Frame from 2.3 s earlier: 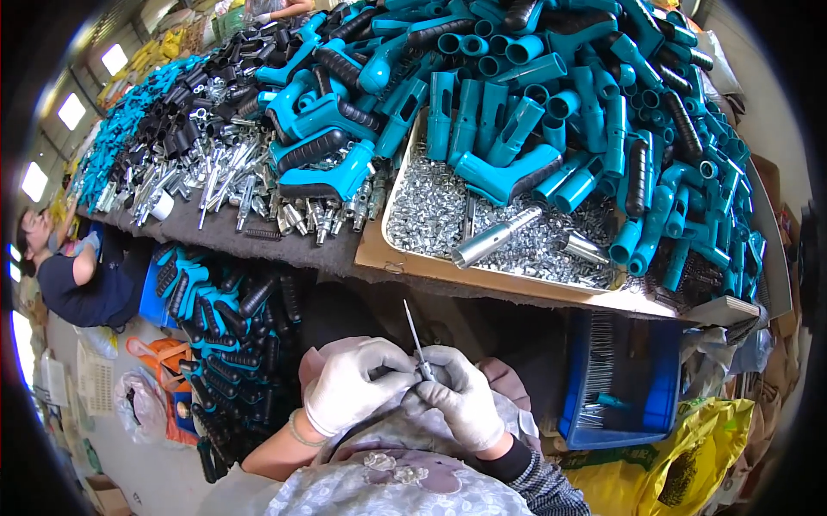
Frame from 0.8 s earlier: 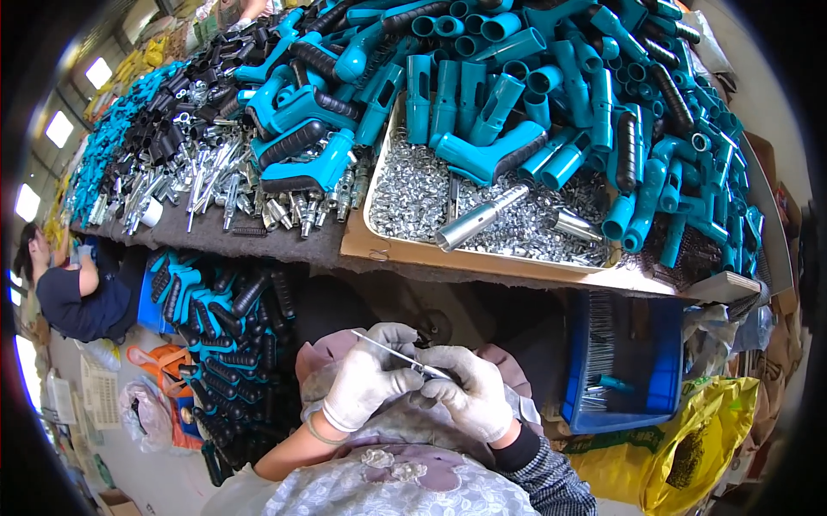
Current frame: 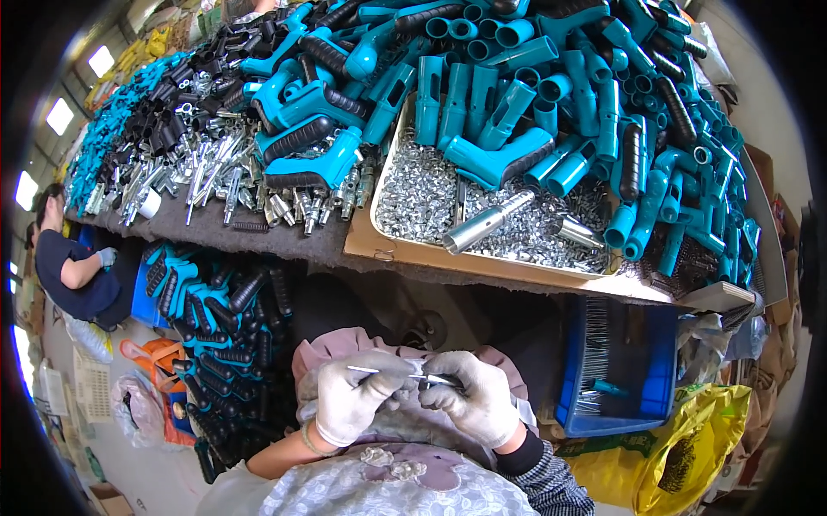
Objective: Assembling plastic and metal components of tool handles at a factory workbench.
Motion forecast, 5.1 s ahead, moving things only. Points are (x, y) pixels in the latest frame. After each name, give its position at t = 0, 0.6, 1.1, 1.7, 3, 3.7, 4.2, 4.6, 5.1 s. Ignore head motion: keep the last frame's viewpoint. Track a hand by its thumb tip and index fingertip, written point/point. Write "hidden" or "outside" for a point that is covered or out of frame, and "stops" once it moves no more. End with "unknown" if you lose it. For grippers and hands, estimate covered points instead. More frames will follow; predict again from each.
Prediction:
thin metal rod pin: (401, 375) (404, 378) (406, 373) (402, 362) (470, 316) (458, 313) (414, 325) (387, 335) (410, 329)
steel barrel tube: (488, 222) (488, 222) (488, 222) (488, 222) (509, 206) (426, 253) (422, 381) (428, 353) (381, 334)
left hand: (401, 375)/(407, 372) (408, 372)/(401, 372) (411, 368)/(403, 369) (405, 354)/(402, 350) (482, 237)/(487, 212) (397, 283)/(421, 231) (402, 394)/(402, 368) (412, 384)/(421, 363) (377, 365)/(367, 336)
right hand: (418, 395)/(430, 370) (418, 391)/(427, 375) (425, 383)/(427, 379) (431, 378)/(410, 372) (485, 348)/(472, 344) (471, 353)/(459, 336) (437, 359)/(427, 347) (422, 368)/(415, 365) (435, 362)/(424, 347)

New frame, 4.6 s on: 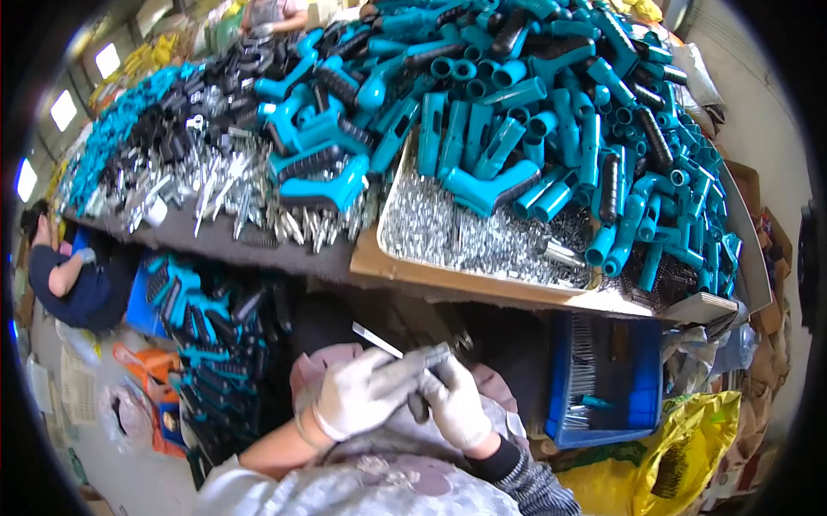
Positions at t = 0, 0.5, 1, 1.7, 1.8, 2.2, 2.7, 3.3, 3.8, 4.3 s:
thin metal rod pin: (385, 346) (407, 340) (405, 372) (402, 371) (405, 374) (484, 333) (419, 385) (403, 356) (413, 355) (489, 385)
steel barrel tube: (424, 361) (382, 341) (380, 331) (365, 337) (366, 345) (379, 376) (405, 418) (423, 426) (425, 422) (393, 400)
left hand: (408, 390)/(418, 369) (379, 367)/(369, 344) (382, 355)/(375, 318) (361, 364)/(356, 330) (366, 371)/(358, 335) (380, 396)/(376, 365) (414, 438)/(423, 399) (424, 443)/(431, 420) (423, 431)/(428, 413) (383, 417)/(389, 395)
right hand: (418, 376)/(410, 374) (429, 370)/(419, 356) (418, 382)/(413, 376) (412, 383)/(411, 369) (415, 383)/(416, 370) (507, 346)/(501, 350) (433, 382)/(438, 372) (433, 366)/(435, 379) (441, 369)/(437, 368) (499, 392)/(499, 384)

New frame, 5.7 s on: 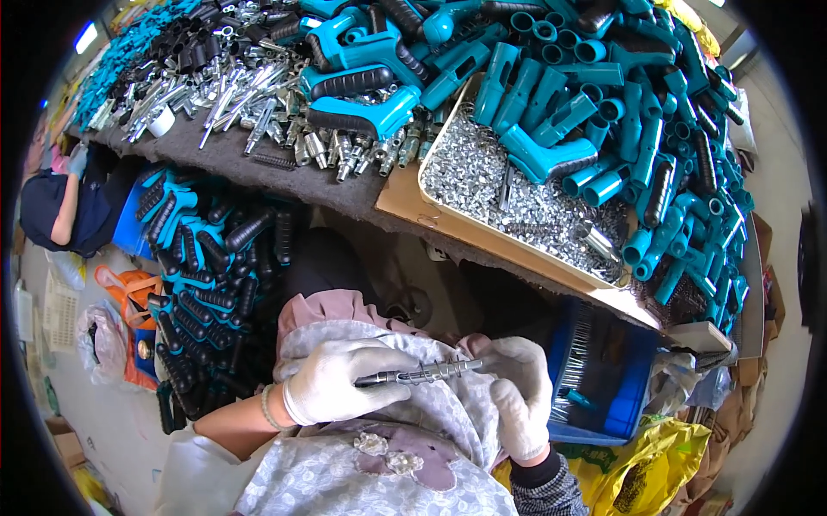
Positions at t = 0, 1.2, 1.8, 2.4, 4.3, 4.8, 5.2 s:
steel barrel tube: (411, 375) (421, 362) (407, 359) (426, 365) hidden hidden hidden
teal slotted plastic sleeve: (581, 400) (581, 400) (578, 399) (618, 383) (450, 383) (447, 373) (439, 361)
left hand: (406, 392)/(412, 364) (399, 374)/(408, 360) (403, 370)/(407, 350) (426, 379)/(431, 353) (433, 405)/(451, 370) (429, 392)/(452, 355) (418, 379)/(436, 345)
right hand: (498, 383)/(497, 344) (459, 384)/(442, 367) (587, 389)/(589, 388) (621, 381)/(637, 369) (604, 271)/(601, 273) (591, 266)/(592, 268) (565, 286)/(563, 272)

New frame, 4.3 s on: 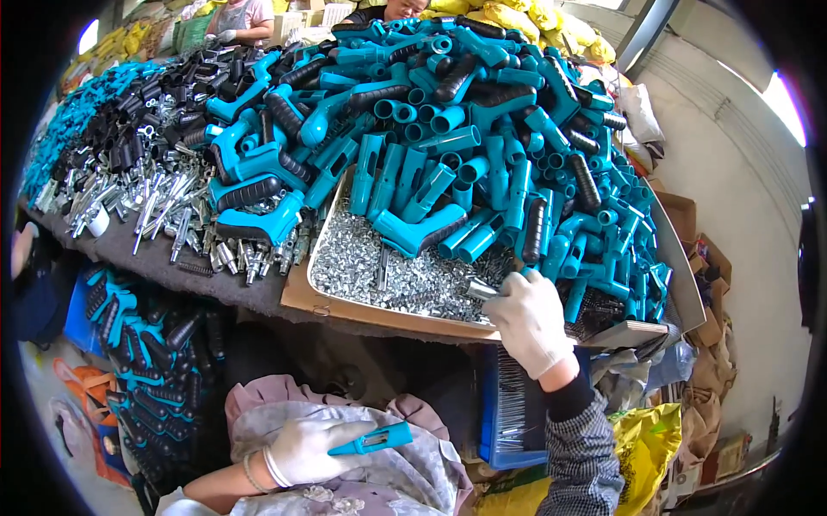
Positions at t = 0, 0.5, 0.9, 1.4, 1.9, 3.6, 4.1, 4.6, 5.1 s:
teal slotted plastic sleeve: (375, 440) (362, 430) (337, 421) (311, 435) (322, 446) (314, 417) (319, 416) (337, 403) (307, 395)
left hand: (368, 461)/(373, 429) (360, 451)/(369, 416) (348, 441)/(355, 410) (352, 446)/(349, 416) (350, 455)/(351, 429) (328, 416)/(342, 371) (341, 426)/(350, 373) (354, 424)/(353, 389) (336, 417)/(328, 384)
right hand: (494, 313)/(493, 315) (484, 312)/(487, 312) (449, 339)/(444, 328) (366, 436)/(353, 422) (363, 450)/(375, 431) (347, 401)/(347, 393) (364, 427)/(349, 394) (428, 269)/(438, 267) (432, 263)/(437, 263)

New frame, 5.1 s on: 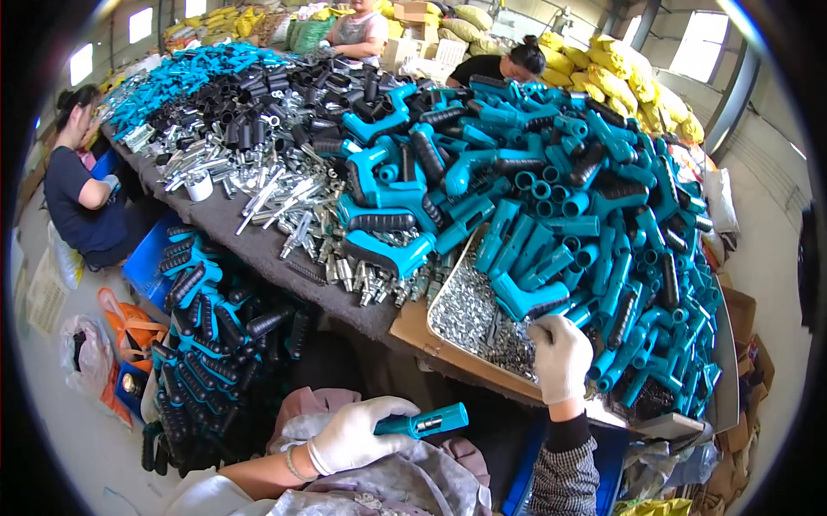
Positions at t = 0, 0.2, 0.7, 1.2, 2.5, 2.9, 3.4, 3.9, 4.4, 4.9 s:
teal slotted plastic sleeve: (425, 422) (413, 398) (375, 373) (271, 320) (355, 420) (287, 407) (270, 368) (293, 390) (328, 415) (367, 445)
black plastic collar: hidden hidden hidden hidden (387, 398) (308, 396) (278, 362) (306, 383) (353, 405) (397, 444)
dark coil spring: (306, 272) (306, 272) (306, 272) (306, 272) (306, 272) (306, 272) (302, 341) (332, 357) (393, 390) hidden
teal pistol handle with black grip: (392, 255) (392, 255) (392, 255) (392, 255) (392, 255) (392, 255) (392, 255) (366, 242) (484, 347) (454, 445)
left hand: (411, 443)/(414, 412) (398, 418)/(405, 397) (363, 409)/(365, 377) (252, 336)/(284, 326) (355, 418)/(378, 411) (313, 418)/(305, 384) (281, 381)/(283, 359) (314, 413)/(305, 374) (360, 435)/(350, 388) (393, 467)/(400, 429)
right hand: (533, 329)/(538, 330) (525, 349)/(526, 344) (372, 387)/(386, 375) (294, 273)/(297, 258) (384, 401)/(395, 367) (306, 303)/(315, 304) (313, 340)/(311, 327) (356, 275)/(357, 237) (535, 332)/(484, 312) (486, 440)/(449, 431)

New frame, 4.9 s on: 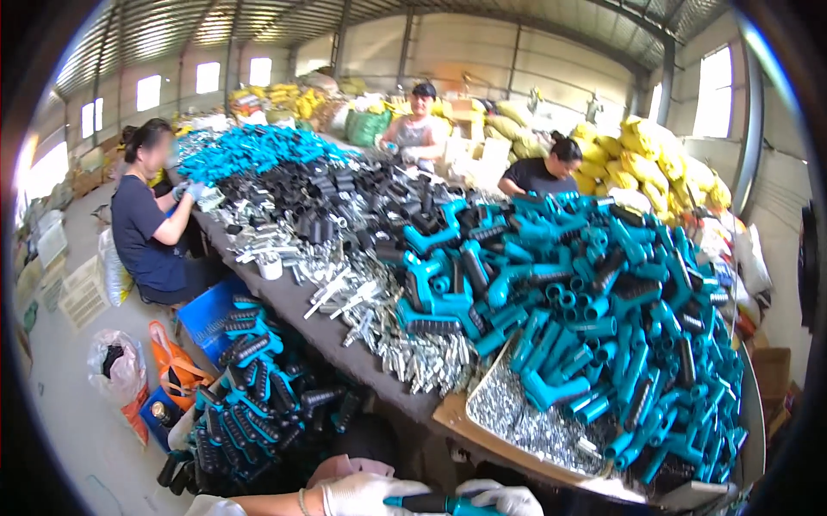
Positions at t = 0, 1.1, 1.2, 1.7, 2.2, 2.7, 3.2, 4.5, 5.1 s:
steel barrel tube: hidden hidden hidden hidden hidden hidden hidden (412, 481) (411, 514)
teal slotted plastic sleeve: (398, 502) (415, 481) (409, 481) (383, 480) (376, 479) (382, 504) (389, 465) (430, 501) outside
black plastic collar: (425, 503) (438, 487) (431, 486) (397, 478) (385, 480) (401, 511) (407, 473) hidden hidden
teal pistol handle with black grip: (476, 508) (485, 490) (478, 488) (442, 478) (435, 486) outside (450, 497) outside outside
left hand: outside/(429, 493) (420, 494)/(431, 474) (399, 509)/(409, 495) (391, 499)/(390, 489) (394, 495)/(402, 479) (376, 495)/(379, 491) (382, 465)/(394, 461) (396, 467)/(396, 463) (380, 511)/(405, 515)
right hand: (503, 501)/(472, 495) (538, 488)/(508, 470) (544, 496)/(512, 479) (469, 512)/(462, 498) (491, 492)/(474, 477) (466, 488)/(463, 498) (447, 511)/(456, 483) (413, 501)/(424, 471) outside

